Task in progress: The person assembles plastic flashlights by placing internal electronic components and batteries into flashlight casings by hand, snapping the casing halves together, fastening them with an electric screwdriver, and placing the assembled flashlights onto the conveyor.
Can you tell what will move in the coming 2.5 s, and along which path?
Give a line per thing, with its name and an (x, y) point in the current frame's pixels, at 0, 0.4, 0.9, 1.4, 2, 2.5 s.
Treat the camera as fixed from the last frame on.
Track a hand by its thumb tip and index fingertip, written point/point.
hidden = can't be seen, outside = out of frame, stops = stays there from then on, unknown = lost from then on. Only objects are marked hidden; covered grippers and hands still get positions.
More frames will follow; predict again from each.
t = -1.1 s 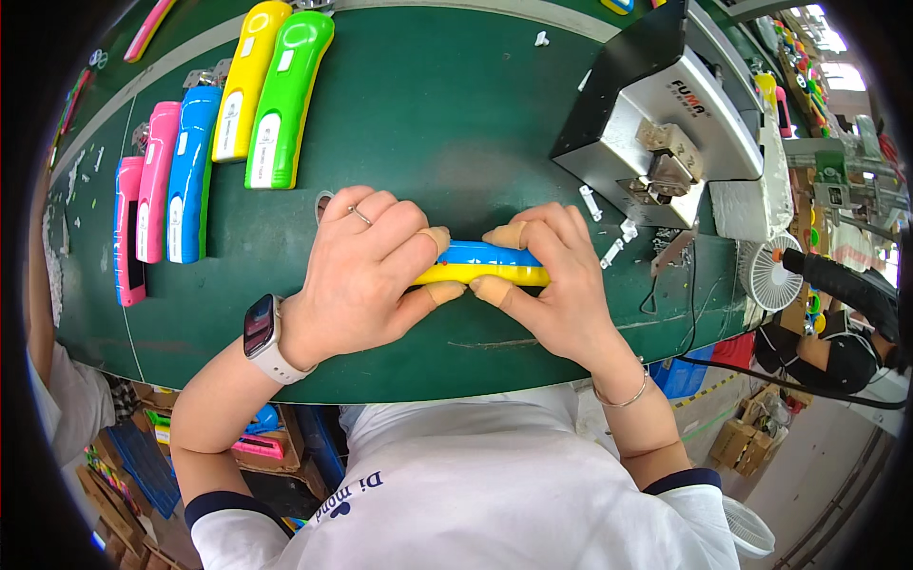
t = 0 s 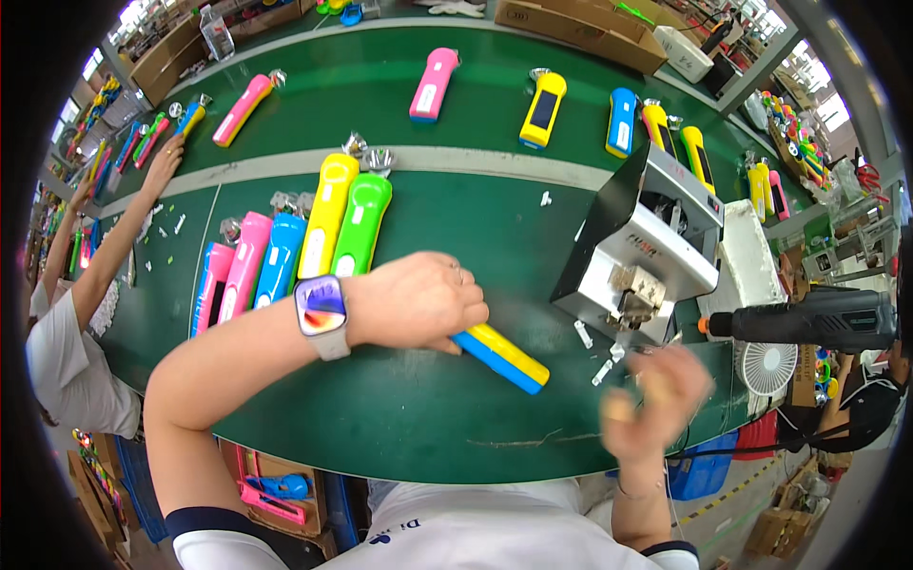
yellow and blue flashlight: (474, 339) (496, 104) stops
blue flashlight with solar panel: hidden hidden (476, 343) (475, 350) (475, 350) (488, 323)
black electric screwdriver: (806, 321) (817, 325) (796, 326) (773, 281) (678, 363) (765, 339)
left hand: (446, 348)/(465, 314) (438, 117)/(408, 99) (502, 382)/(538, 338) (515, 386)/(535, 350) (520, 384)/(539, 348) (505, 356)/(531, 308)
right hand: (609, 390)/(631, 355) (807, 334)/(815, 309) (791, 307)/(795, 246) (779, 253)/(772, 210) (653, 364)/(656, 281) (798, 325)/(800, 259)

